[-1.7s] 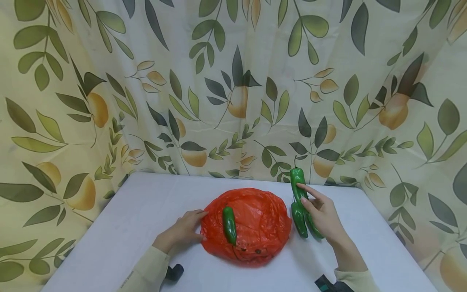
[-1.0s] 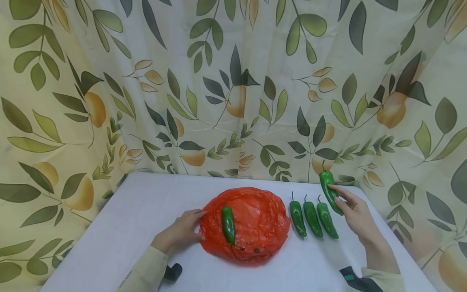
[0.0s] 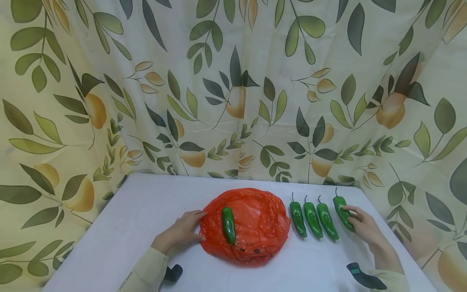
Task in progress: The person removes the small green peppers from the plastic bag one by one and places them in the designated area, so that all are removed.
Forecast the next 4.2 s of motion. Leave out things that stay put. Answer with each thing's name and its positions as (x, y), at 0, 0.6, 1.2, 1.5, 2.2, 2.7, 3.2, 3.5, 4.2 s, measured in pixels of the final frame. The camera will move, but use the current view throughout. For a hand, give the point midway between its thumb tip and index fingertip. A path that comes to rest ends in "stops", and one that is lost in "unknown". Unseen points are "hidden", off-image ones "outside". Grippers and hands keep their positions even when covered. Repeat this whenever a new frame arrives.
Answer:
small green pepper: (344, 213) (339, 219) (342, 219) (342, 220) (340, 220) (335, 217) stops
right hand: (355, 211) (351, 218) (352, 217) (353, 218) (353, 213) (349, 201) (328, 196) (312, 198) (287, 208)

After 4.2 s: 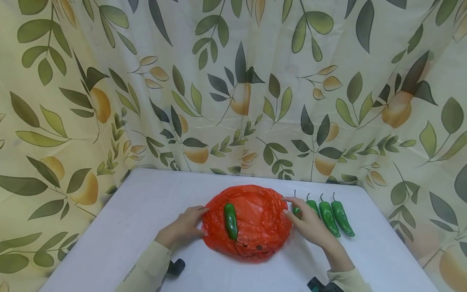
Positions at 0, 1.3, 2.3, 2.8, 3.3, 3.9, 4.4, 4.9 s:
small green pepper: (231, 221) (231, 221) (231, 219) (230, 219) (236, 217) (254, 197) (259, 194) (266, 193)
right hand: (290, 205) (250, 211) (236, 225) (234, 230) (242, 225) (268, 194) (270, 192) (271, 197)

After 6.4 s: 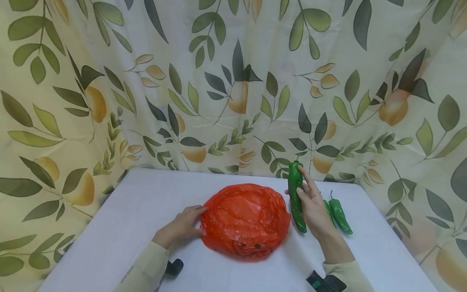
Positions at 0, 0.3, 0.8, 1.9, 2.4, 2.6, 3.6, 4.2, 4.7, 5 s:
small green pepper: (296, 184) (299, 188) (321, 190) (357, 199) (355, 211) stops
right hand: (306, 175) (310, 182) (329, 184) (365, 194) (365, 206) stops

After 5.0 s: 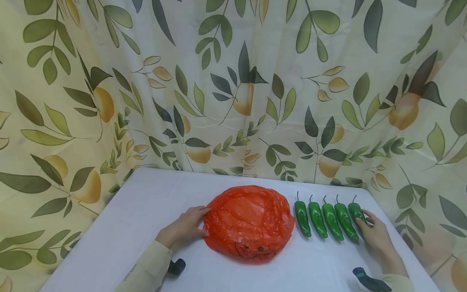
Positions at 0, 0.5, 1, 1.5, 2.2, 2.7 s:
right hand: (370, 212) (375, 209) (364, 198) (339, 197) (319, 202) (310, 205)

